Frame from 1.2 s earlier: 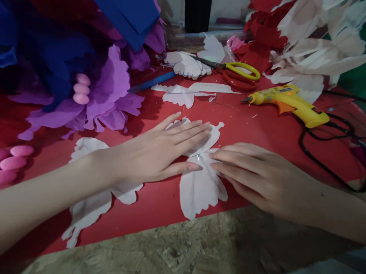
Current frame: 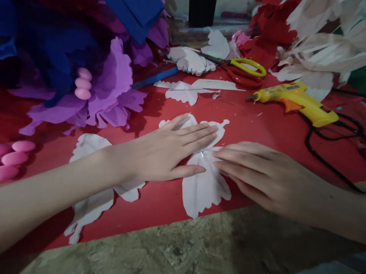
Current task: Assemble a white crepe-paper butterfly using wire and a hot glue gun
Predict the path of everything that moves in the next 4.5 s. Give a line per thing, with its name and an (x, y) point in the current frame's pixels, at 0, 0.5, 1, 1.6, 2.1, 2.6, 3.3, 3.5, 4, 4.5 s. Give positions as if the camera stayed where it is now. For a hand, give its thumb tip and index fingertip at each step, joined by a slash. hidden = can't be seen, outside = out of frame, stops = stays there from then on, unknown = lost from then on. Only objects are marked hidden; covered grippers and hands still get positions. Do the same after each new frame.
left hand: (206, 172)/(219, 137) (206, 172)/(217, 137) (204, 176)/(216, 137) (205, 178)/(217, 136) (206, 178)/(216, 136) (201, 149)/(217, 138) (203, 179)/(217, 137) (203, 173)/(217, 137) (197, 161)/(217, 138) (200, 161)/(218, 137)
right hand: (234, 175)/(213, 165) (234, 174)/(214, 166) (218, 172)/(204, 160) (215, 173)/(199, 162) (218, 176)/(201, 163) (219, 172)/(201, 161) (221, 175)/(204, 165) (221, 175)/(203, 164) (224, 178)/(208, 167) (215, 190)/(195, 171)

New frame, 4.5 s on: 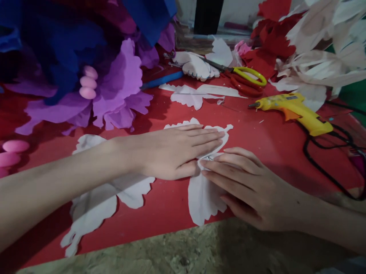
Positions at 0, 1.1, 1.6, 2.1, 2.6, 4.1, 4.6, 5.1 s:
yellow hot glue gun: (293, 108) (293, 108) (293, 108) (293, 108) (293, 108) (295, 103) (310, 94) (287, 106)
left hand: (208, 166)/(224, 142) (204, 166)/(223, 142) (206, 173)/(223, 143) (205, 172)/(224, 142) (206, 173)/(224, 143) (206, 174)/(224, 144) (212, 203)/(231, 172) (210, 213)/(226, 172)
right hand: (223, 196)/(202, 176) (224, 191)/(216, 179) (223, 187)/(216, 174) (224, 190)/(215, 170) (224, 188)/(220, 174) (287, 111)/(299, 103) (302, 118)/(307, 103) (286, 127)/(284, 113)

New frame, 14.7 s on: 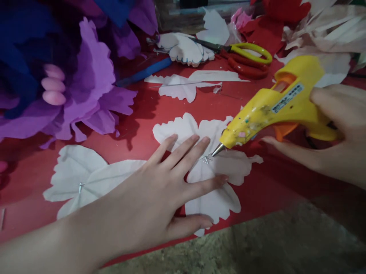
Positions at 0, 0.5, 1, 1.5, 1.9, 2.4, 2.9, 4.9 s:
yellow hot glue gun: (286, 104) (289, 102) (302, 81) (296, 84) (332, 82) stops
left hand: (208, 220)/(224, 179) (207, 220)/(230, 179) (210, 225)/(234, 179) (223, 228)/(230, 149) (210, 229)/(230, 179) (209, 224)/(222, 177) (208, 225)/(223, 179) unknown
right hand: (271, 135)/(279, 100) (282, 131)/(285, 100) (273, 106)/(300, 92) (274, 103)/(310, 86) (262, 151)/(238, 126) (239, 182)/(215, 152) (239, 182)/(215, 150) (276, 163)/(241, 141)

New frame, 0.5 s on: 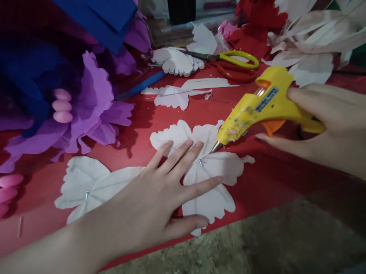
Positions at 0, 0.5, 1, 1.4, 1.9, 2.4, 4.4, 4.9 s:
yellow hot glue gun: (270, 105) (287, 83) (282, 86) (307, 85) stops
left hand: (204, 220)/(223, 180) (206, 224)/(227, 179) (216, 226)/(220, 152) (206, 228)/(223, 180) (205, 224)/(216, 178) (204, 224)/(216, 180) unknown
right hand: (265, 133)/(269, 103) (263, 107)/(288, 92) (264, 104)/(297, 86) (249, 152)/(227, 130) (232, 182)/(208, 155) (232, 182)/(208, 153) (252, 164)/(222, 146) (238, 149)/(236, 148)

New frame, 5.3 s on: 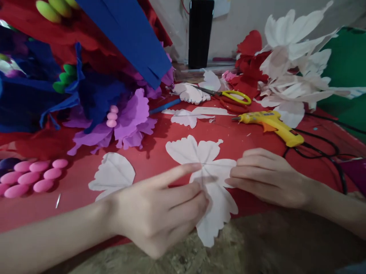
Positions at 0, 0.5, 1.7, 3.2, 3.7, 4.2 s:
white crepe-paper wing piece: (215, 199) (211, 189) (209, 186) (207, 188) (207, 189) (210, 187)
right hand: (241, 182)/(230, 185) (241, 187)/(224, 187) (235, 175)/(224, 178) (233, 185)/(211, 176) (233, 181)/(213, 172) (234, 175)/(215, 163)

